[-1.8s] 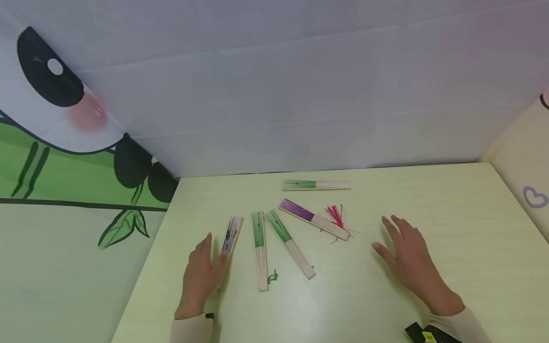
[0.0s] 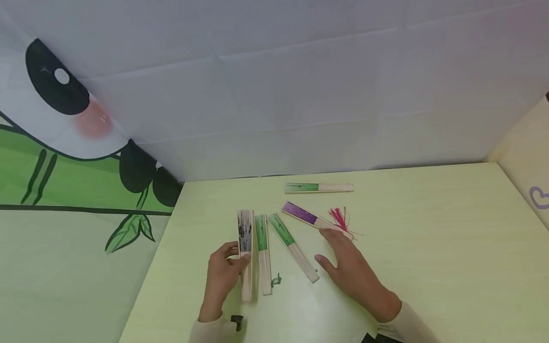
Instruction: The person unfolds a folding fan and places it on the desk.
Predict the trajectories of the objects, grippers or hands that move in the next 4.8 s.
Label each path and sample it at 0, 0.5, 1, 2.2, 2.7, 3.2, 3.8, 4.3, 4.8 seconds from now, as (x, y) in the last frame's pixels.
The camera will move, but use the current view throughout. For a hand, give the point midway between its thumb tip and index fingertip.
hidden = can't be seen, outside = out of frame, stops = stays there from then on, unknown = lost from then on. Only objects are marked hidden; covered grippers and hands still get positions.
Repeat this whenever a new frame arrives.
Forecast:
white floral folding fan: (246, 254) (286, 247) (315, 245) (335, 229) (342, 224) (353, 213) (357, 212) (385, 192) (398, 191)
left hand: (238, 249) (278, 242) (306, 238) (308, 242) (302, 245) (310, 241) (313, 244) (344, 224) (356, 218)
right hand: (310, 243) (298, 241) (311, 237) (357, 229) (372, 228) (388, 224) (393, 222) (421, 204) (432, 203)

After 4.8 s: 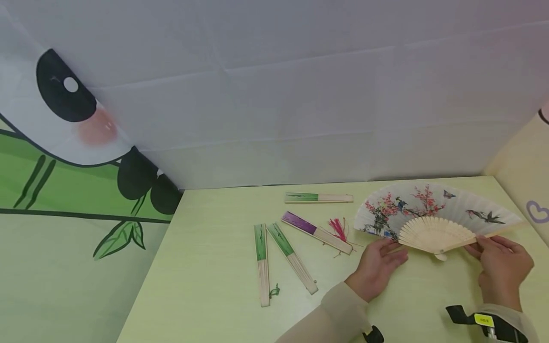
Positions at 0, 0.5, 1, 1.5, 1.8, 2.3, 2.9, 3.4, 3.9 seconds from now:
left hand: (383, 239) (385, 242) (378, 242) (359, 232) (343, 224) (326, 220) (287, 220) (264, 232) (253, 258)
right hand: (471, 233) (469, 234) (470, 232) (467, 230) (449, 227) (424, 224) (397, 229) (373, 232) (343, 240)

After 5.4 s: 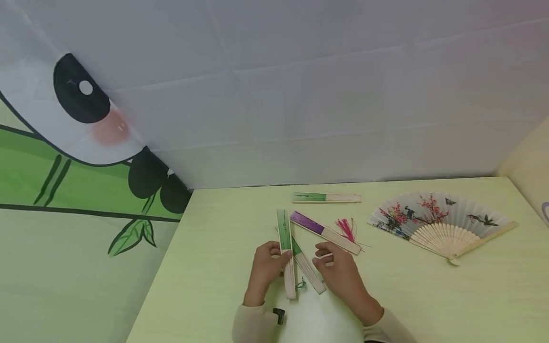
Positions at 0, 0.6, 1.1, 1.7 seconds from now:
green folding fan with tassel: (287, 253) (309, 255) (320, 245) (331, 233)
left hand: (281, 249) (305, 252) (305, 249) (302, 244)
right hand: (306, 253) (304, 255) (322, 247) (349, 236)

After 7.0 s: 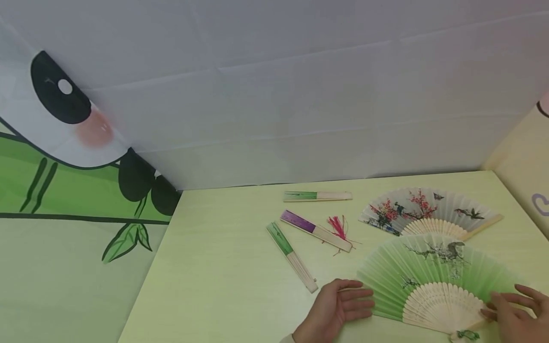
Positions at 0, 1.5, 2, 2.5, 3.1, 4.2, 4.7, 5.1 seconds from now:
green folding fan: (292, 256) (292, 256) (292, 256) (290, 256) (295, 258) (316, 260) (314, 256) (309, 250)
left hand: (350, 281) (262, 243) (253, 244) (254, 242) (269, 244) (303, 251) (289, 251) (273, 251)
right hand: (500, 283) (317, 251) (291, 251) (287, 258) (289, 264) (313, 252) (324, 248) (330, 247)

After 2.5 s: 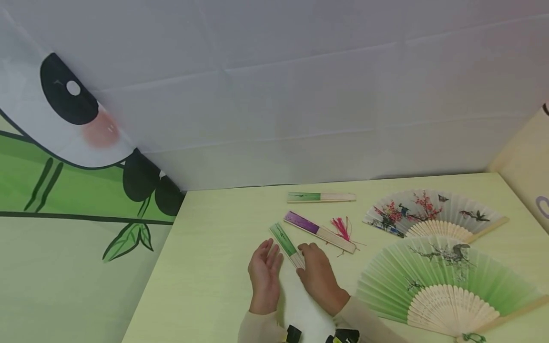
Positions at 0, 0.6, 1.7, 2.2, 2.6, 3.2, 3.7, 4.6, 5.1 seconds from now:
green folding fan: (294, 256) (298, 258) (320, 261) (319, 256) (314, 251) (308, 247) (298, 261) (288, 271) (288, 282)
left hand: (258, 243) (272, 245) (307, 252) (293, 251) (277, 251) (259, 259) (239, 270) (219, 282) (206, 286)
right hand: (291, 259) (293, 265) (317, 253) (328, 249) (334, 248) (334, 252) (329, 260) (331, 270) (334, 271)

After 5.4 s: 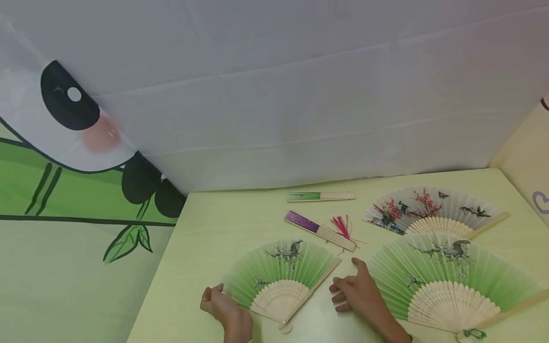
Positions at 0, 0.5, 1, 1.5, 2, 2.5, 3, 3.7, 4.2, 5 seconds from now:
purple folding fan with pink tassel: (320, 231) (320, 231) (320, 231) (320, 231) (320, 231) (320, 230) (326, 229) (333, 247) (336, 239) (341, 231)
left hand: (206, 286) (218, 267) (254, 243) (276, 234) (289, 226) (298, 224) (305, 223) (323, 236) (314, 237) (305, 240)
right hand: (336, 266) (331, 255) (328, 237) (322, 226) (317, 226) (320, 230) (319, 230) (327, 244) (339, 238) (363, 237)

